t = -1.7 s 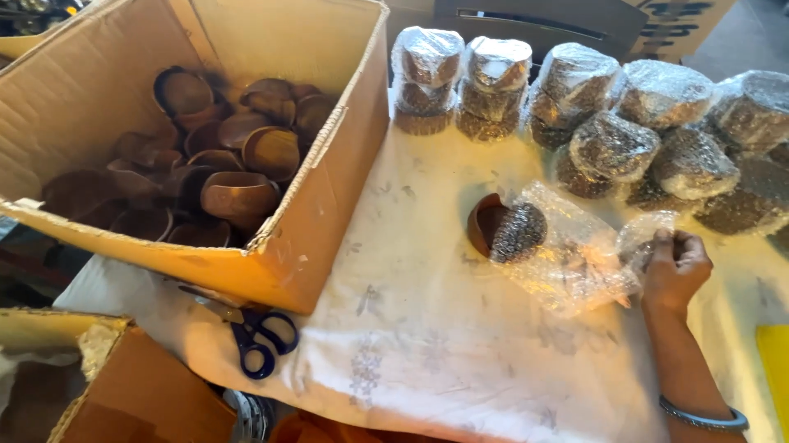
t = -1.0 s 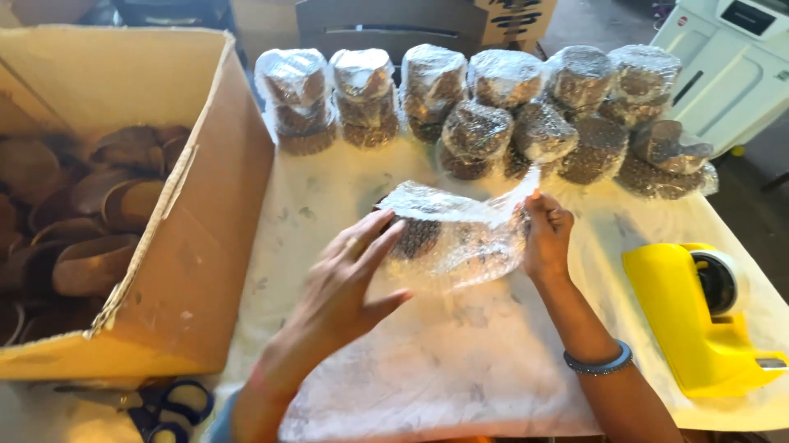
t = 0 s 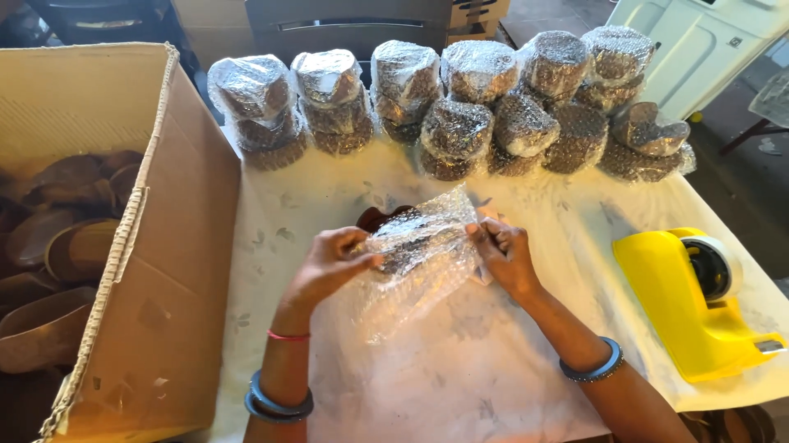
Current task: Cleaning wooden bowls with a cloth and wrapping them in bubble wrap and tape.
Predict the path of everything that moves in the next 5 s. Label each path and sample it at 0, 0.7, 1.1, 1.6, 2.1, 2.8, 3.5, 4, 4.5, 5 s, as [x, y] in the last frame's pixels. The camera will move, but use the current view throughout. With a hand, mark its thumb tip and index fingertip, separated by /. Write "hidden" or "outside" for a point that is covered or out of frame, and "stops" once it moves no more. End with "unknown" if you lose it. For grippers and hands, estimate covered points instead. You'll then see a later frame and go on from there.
bubble wrap sheet: [419, 256] [410, 237] [394, 244] [393, 249] [396, 256] [399, 259] [418, 256] [406, 254] [407, 265] [401, 259]
left hand: [383, 253]/[374, 247] [362, 233]/[346, 204] [368, 242]/[358, 254] [348, 223]/[371, 226] [399, 255]/[393, 274] [415, 263]/[413, 260] [379, 241]/[385, 254] [351, 230]/[347, 260] [387, 257]/[393, 250] [371, 238]/[379, 252]
right hand: [468, 228]/[478, 248] [473, 210]/[473, 229] [455, 231]/[469, 199] [428, 261]/[435, 260] [412, 273]/[424, 244] [439, 257]/[445, 233] [461, 239]/[466, 257] [448, 246]/[453, 247] [441, 256]/[448, 235] [443, 247]/[443, 257]

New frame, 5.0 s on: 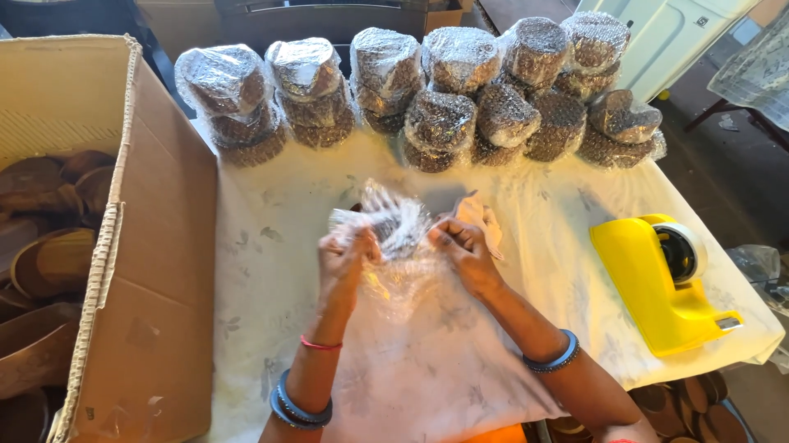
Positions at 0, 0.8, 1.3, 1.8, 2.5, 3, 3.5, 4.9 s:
bubble wrap sheet: [394, 246] [379, 242] [389, 226] [386, 225] [383, 213] [384, 217] [380, 229] [368, 218]
left hand: [365, 226]/[373, 239] [346, 215]/[345, 220] [361, 225]/[359, 248] [313, 216]/[311, 241] [283, 230]/[277, 202] [332, 273]/[338, 271] [317, 254]/[306, 229] [357, 159]/[340, 165]
right hand: [436, 232]/[436, 242] [422, 251]/[417, 245] [435, 228]/[432, 242] [445, 212]/[439, 222] [447, 208]/[441, 221] [445, 210]/[440, 221] [437, 214]/[437, 227] [432, 245]/[426, 238]

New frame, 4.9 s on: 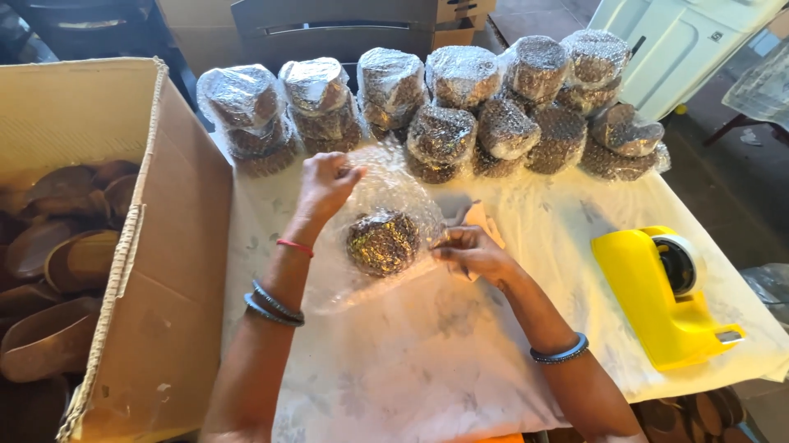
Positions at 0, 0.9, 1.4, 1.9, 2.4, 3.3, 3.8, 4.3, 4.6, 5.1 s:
bubble wrap sheet: [376, 228] [412, 226] [396, 224] [391, 240] [380, 236] [360, 242] [360, 243] [357, 239] [381, 244] [379, 249]
pale pink cloth: [475, 234] [475, 234] [475, 234] [475, 234] [475, 234] [475, 234] [475, 234] [475, 234] [475, 234] [497, 252]
left hand: [366, 171]/[350, 177] [335, 196]/[348, 200] [326, 210]/[338, 217] [310, 200]/[318, 218] [314, 220]/[322, 239] [307, 223]/[314, 242] [322, 272]/[319, 276] [392, 261]/[382, 212] [389, 288]/[374, 204] [382, 288]/[366, 203]
right hand: [438, 254]/[433, 247] [483, 209]/[498, 195] [447, 230]/[460, 199] [470, 217]/[466, 213] [460, 221]/[466, 212] [390, 236]/[392, 207] [389, 265]/[392, 205] [393, 279]/[394, 204] [402, 285]/[398, 199] [462, 274]/[463, 216]

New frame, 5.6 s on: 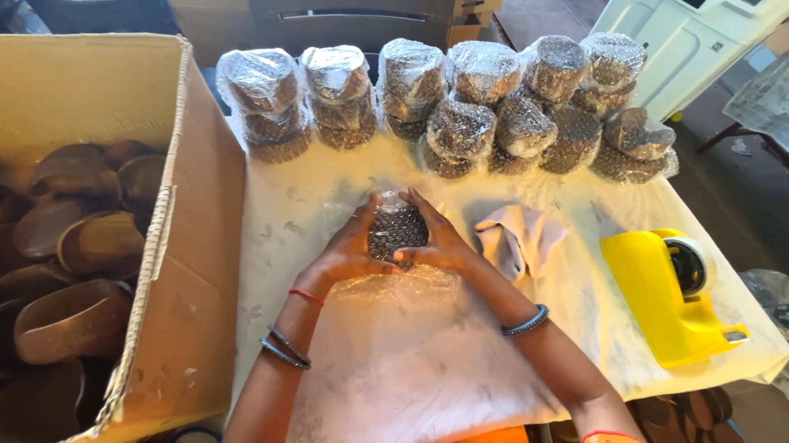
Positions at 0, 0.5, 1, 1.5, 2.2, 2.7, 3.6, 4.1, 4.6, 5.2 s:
bubble wrap sheet: [394, 240] [397, 241] [399, 244] [398, 240] [398, 247] [397, 256] [402, 256] [404, 260] [401, 269] [390, 265]
dark wooden bowl: [397, 234] [396, 236] [397, 234] [398, 234] [407, 255] [406, 267] stops
left hand: [397, 277]/[374, 192] [388, 279]/[370, 205] [388, 281]/[372, 211] [387, 279]/[371, 208] [360, 225]/[373, 241] [352, 284]/[347, 285] [358, 237]/[314, 213] [360, 211]/[353, 212] [343, 235]/[322, 254] [332, 241]/[329, 236]
right hand: [396, 257]/[412, 187] [413, 281]/[420, 189] [419, 279]/[417, 202] [419, 278]/[422, 199] [446, 223]/[437, 229] [458, 252]/[468, 221] [467, 238]/[478, 250] [454, 240]/[470, 218] [453, 226]/[475, 240] [448, 240]/[449, 221]

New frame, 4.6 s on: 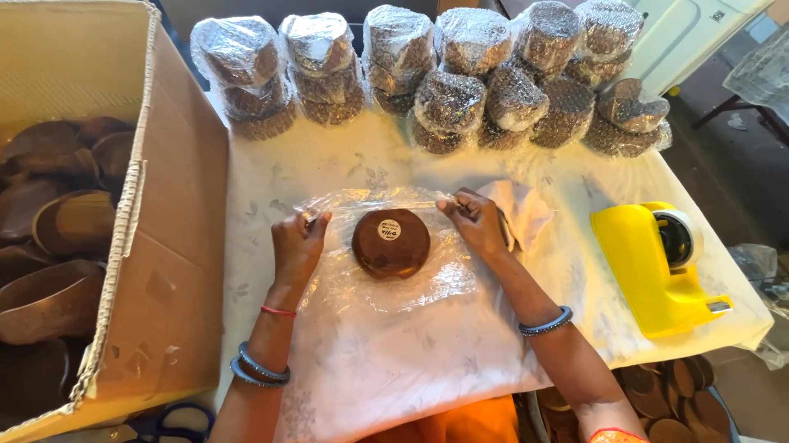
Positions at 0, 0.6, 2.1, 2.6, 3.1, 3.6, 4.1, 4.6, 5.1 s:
bubble wrap sheet: [388, 246] [377, 242] [390, 254] [369, 253] [360, 254] [365, 253] [362, 248] [365, 252] [369, 246]
dark wooden bowl: [391, 244] [391, 244] [391, 244] [387, 249] [380, 252] [381, 253] [379, 253] [377, 258] [378, 248]
left hand: [329, 213]/[309, 232] [317, 218]/[314, 213] [363, 253]/[354, 208] [394, 276]/[383, 234] [399, 282]/[384, 234] [394, 272]/[388, 225] [384, 255]/[386, 224] [392, 281]/[385, 234] [385, 277]/[389, 243]
right hand: [440, 203]/[462, 217] [435, 217]/[436, 198] [461, 228]/[448, 223] [436, 236]/[427, 218] [409, 260]/[402, 238] [407, 259]/[399, 235] [406, 274]/[402, 233] [403, 289]/[405, 276] [398, 264]/[406, 256]

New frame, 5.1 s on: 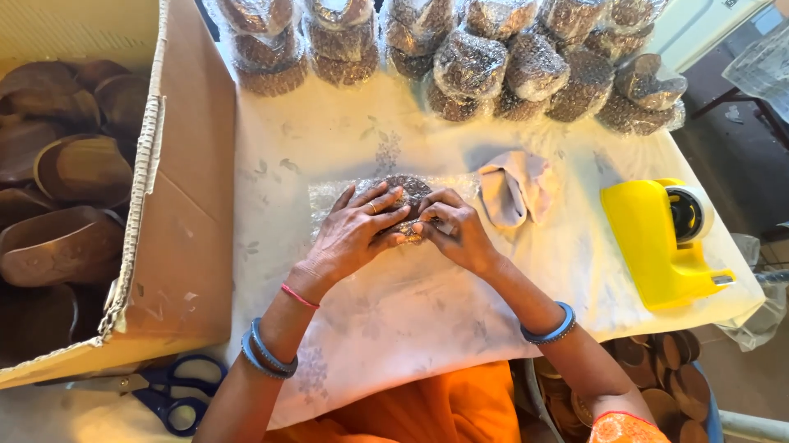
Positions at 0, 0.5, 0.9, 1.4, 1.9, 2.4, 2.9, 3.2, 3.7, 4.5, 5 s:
left hand: [402, 241]/[406, 208] [402, 237]/[404, 214] [398, 231]/[400, 212] [391, 223]/[399, 200] [392, 249]/[397, 198] [392, 234]/[397, 207] [386, 211]/[394, 200] [389, 212]/[394, 203] [404, 253]/[398, 204] [419, 257]/[401, 204] [421, 246]/[405, 211]
right hand: [415, 228]/[425, 221] [416, 226]/[428, 178] [412, 224]/[421, 177] [399, 237]/[405, 169] [399, 228]/[402, 174] [398, 219]/[404, 179] [398, 250]/[407, 171] [390, 250]/[409, 173] [397, 233]/[410, 175] [414, 238]/[405, 181] [421, 227]/[408, 181]

